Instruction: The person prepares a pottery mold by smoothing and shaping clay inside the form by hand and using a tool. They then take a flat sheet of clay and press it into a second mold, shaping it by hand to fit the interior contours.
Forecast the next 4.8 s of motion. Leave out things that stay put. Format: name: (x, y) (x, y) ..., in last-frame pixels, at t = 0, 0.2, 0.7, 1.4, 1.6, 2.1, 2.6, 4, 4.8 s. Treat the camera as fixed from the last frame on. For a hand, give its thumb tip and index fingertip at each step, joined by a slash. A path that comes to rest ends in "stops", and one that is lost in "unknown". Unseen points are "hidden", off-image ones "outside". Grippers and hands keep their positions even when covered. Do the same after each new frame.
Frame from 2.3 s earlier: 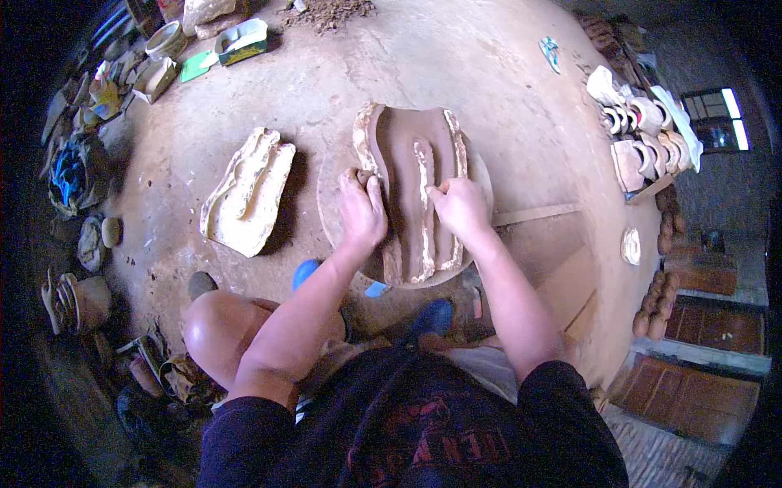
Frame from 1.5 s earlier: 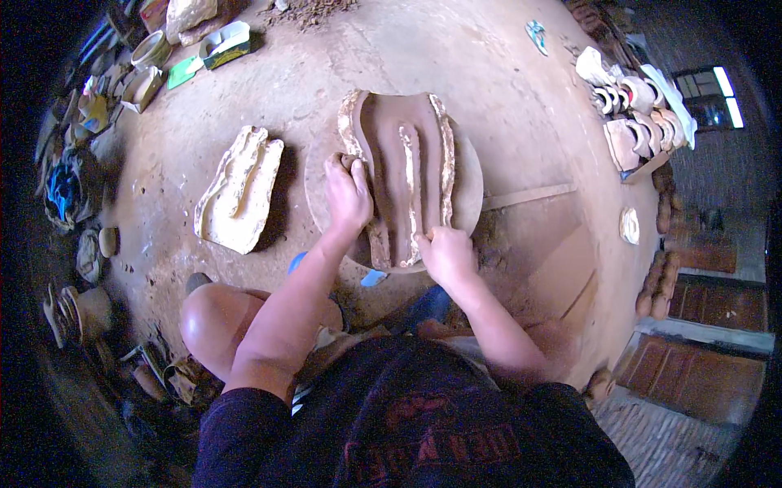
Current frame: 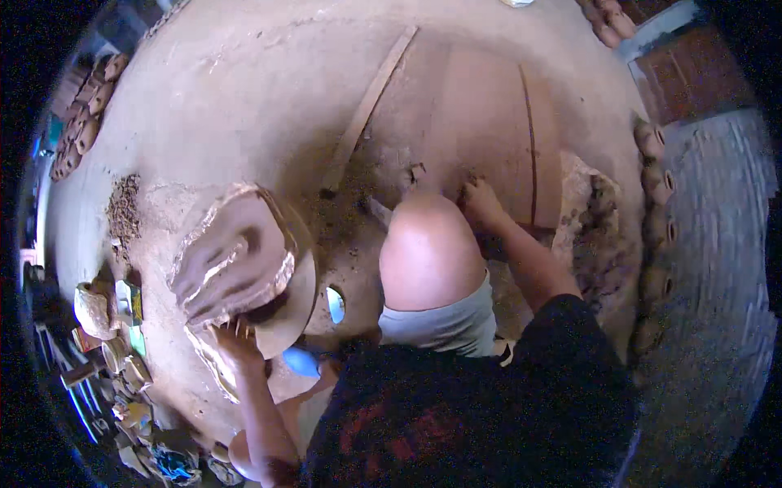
clay-lined plaster mold: (235, 254) (226, 269) (234, 267) (238, 248) (238, 258) (215, 270) (231, 259) (233, 258) (195, 299)
round pottery turntable: (254, 276) (236, 278) (238, 265) (241, 241) (237, 258) (211, 284) (211, 298) stops
small piece of soft clay: hidden hidden hidden hidden hidden hidden (211, 312) (210, 296) (220, 303)
left hand: (212, 323)/(225, 304) (213, 330)/(221, 324) (206, 321)/(203, 316) (203, 304)/(202, 300) (207, 314)/(206, 309) (183, 309)/(194, 282) (209, 301)/(209, 297) (212, 293)/(208, 292) (206, 304)/(191, 284)
right hand: (458, 195)/(464, 188) (459, 195)/(464, 187) (397, 135)/(404, 139) (407, 164)/(407, 157) (391, 141)/(397, 140) (236, 167)/(242, 155) (191, 222)/(182, 222) (198, 232)/(196, 225) (249, 317)/(229, 303)

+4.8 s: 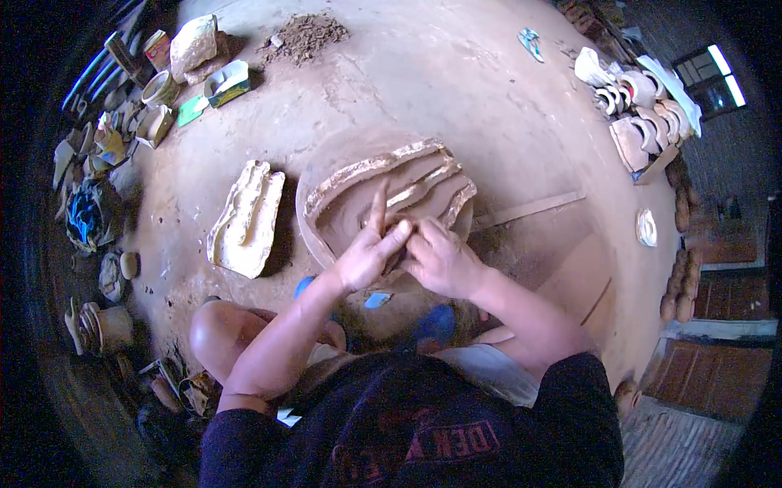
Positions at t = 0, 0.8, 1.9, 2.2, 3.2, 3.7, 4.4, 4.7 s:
small piece of soft clay: (401, 229) (398, 241) (288, 165) (286, 164) (287, 164) (287, 166) stops
left hand: (406, 222)/(385, 185) (392, 233)/(384, 231) (302, 153)/(286, 161) (301, 154)/(285, 161) (301, 153)/(287, 160) (302, 155)/(288, 162) (295, 156)/(283, 169) (296, 157)/(287, 170)
right hand: (405, 262)/(407, 238) (409, 250)/(412, 242) (410, 201)/(414, 196) (416, 208)/(419, 203) (438, 225)/(443, 219) (453, 242)/(457, 222) (371, 210)/(383, 175) (359, 203)/(355, 168)

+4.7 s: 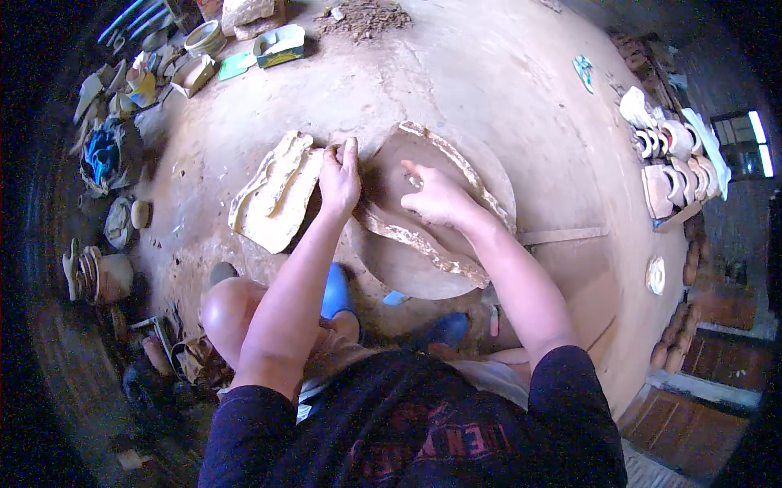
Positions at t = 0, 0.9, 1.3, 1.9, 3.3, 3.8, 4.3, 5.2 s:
clay-lined plaster mold: (428, 201) (452, 217) (452, 217) (452, 217) (423, 202) (456, 211) (465, 220) (465, 220)
round pottery turntable: (430, 215) (437, 217) (437, 217) (437, 217) (426, 211) (448, 216) stops
small piece of soft clay: (340, 152) (455, 276) (485, 287) (488, 306) hidden (417, 191) (449, 204) (535, 264)
left hand: (354, 138)/(337, 149) (452, 254)/(460, 254) (493, 294)/(485, 284) (501, 308)/(484, 305) (403, 174)/(378, 175) (432, 187)/(409, 191) (447, 170)/(441, 167) (538, 243)/(550, 181)
right hand: (413, 203)/(412, 164) (448, 301)/(464, 256) (474, 316)/(497, 277) (477, 321)/(497, 295) (580, 319)/(575, 331) (543, 245)/(527, 240) (599, 248)/(601, 242) (559, 285)/(565, 224)

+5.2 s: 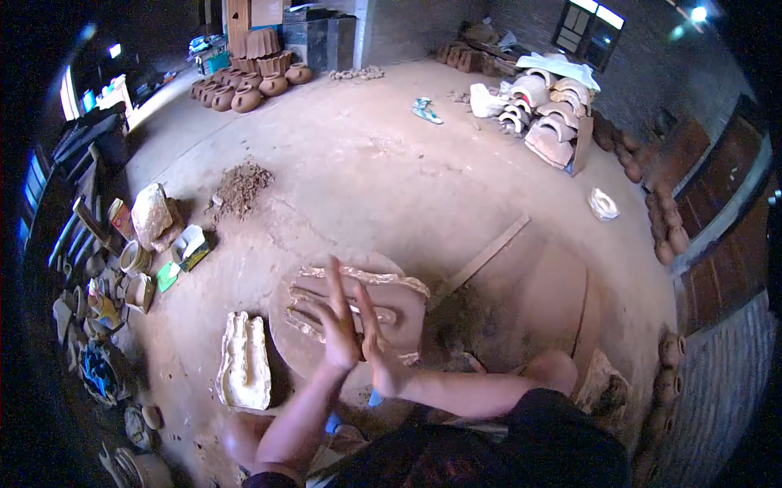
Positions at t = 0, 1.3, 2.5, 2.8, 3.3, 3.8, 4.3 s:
small piece of soft clay: (356, 323) (330, 305) (293, 289) (292, 292) (295, 291) (306, 295) (308, 298)
left hand: (361, 307)/(336, 265) (314, 295)/(320, 260) (290, 293)/(291, 288) stops
right hand: (363, 328)/(360, 284) (354, 280)/(333, 260) (297, 285)/(299, 281) (293, 290)/(300, 286) (301, 295)/(308, 293) (313, 298)/(319, 291) (324, 299)/(328, 296)

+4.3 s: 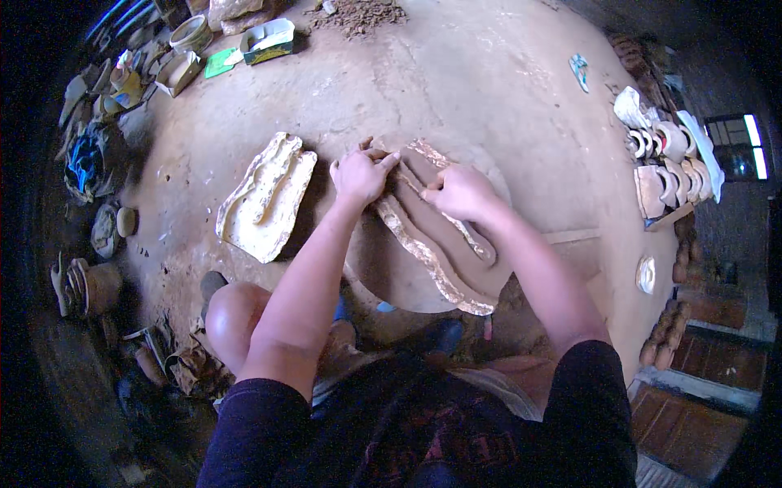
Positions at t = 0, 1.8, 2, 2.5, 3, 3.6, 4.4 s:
small piece of soft clay: (412, 179) (429, 197) (428, 198) (430, 201) (431, 205) (434, 210) (441, 219)
left hand: (398, 157)/(389, 156) (396, 154)/(380, 154) (394, 153)/(383, 155) (394, 153)/(380, 158) (385, 154)/(374, 158) (379, 161)/(366, 162) (397, 167)/(390, 166)
right hand: (434, 195)/(438, 193) (464, 224)/(467, 218) (466, 229)/(469, 224) (473, 239)/(476, 230) (480, 244)/(482, 240) (492, 245)/(492, 240) (499, 222)/(497, 212)

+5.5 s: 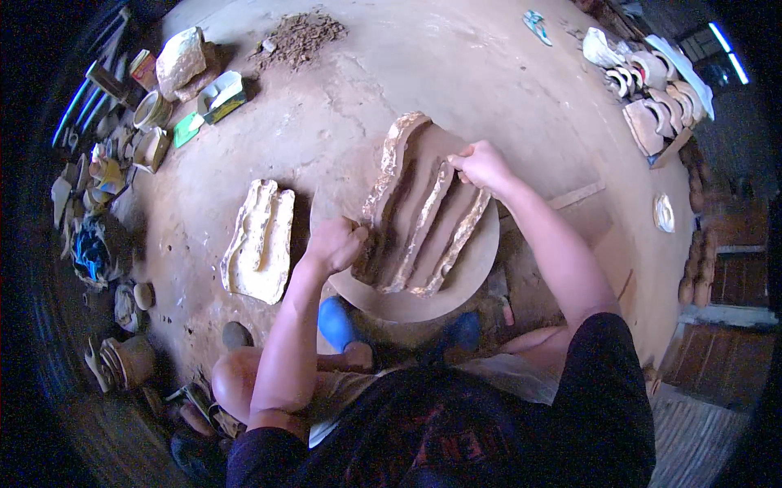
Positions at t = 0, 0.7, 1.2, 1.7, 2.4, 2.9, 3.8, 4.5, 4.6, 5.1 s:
clay-lined plaster mold: (423, 207) (405, 205) (410, 197) (421, 189) (429, 186) (431, 185) (430, 184) (425, 188) (420, 188) (413, 185)
round pottery turntable: (406, 228) (394, 228) (398, 220) (404, 214) (411, 209) (410, 210) (407, 214) (412, 215) stops
left hand: (360, 231)/(355, 244) (362, 202)/(351, 192) (363, 196)/(354, 182) (370, 181)/(363, 171) (378, 167)/(378, 162) (383, 164)/(381, 164) (378, 168)/(377, 174) (376, 184)/(370, 175) (377, 188)/(371, 180) (378, 199)/(368, 196)
right hand: (450, 160)/(458, 166) (416, 192)/(421, 160) (411, 162)/(408, 143) (429, 160)/(416, 129) (456, 158)/(426, 147) (449, 170)/(427, 153) (451, 238)/(422, 206) (440, 267)/(442, 268) (438, 236)/(441, 235) (431, 244)/(439, 240)

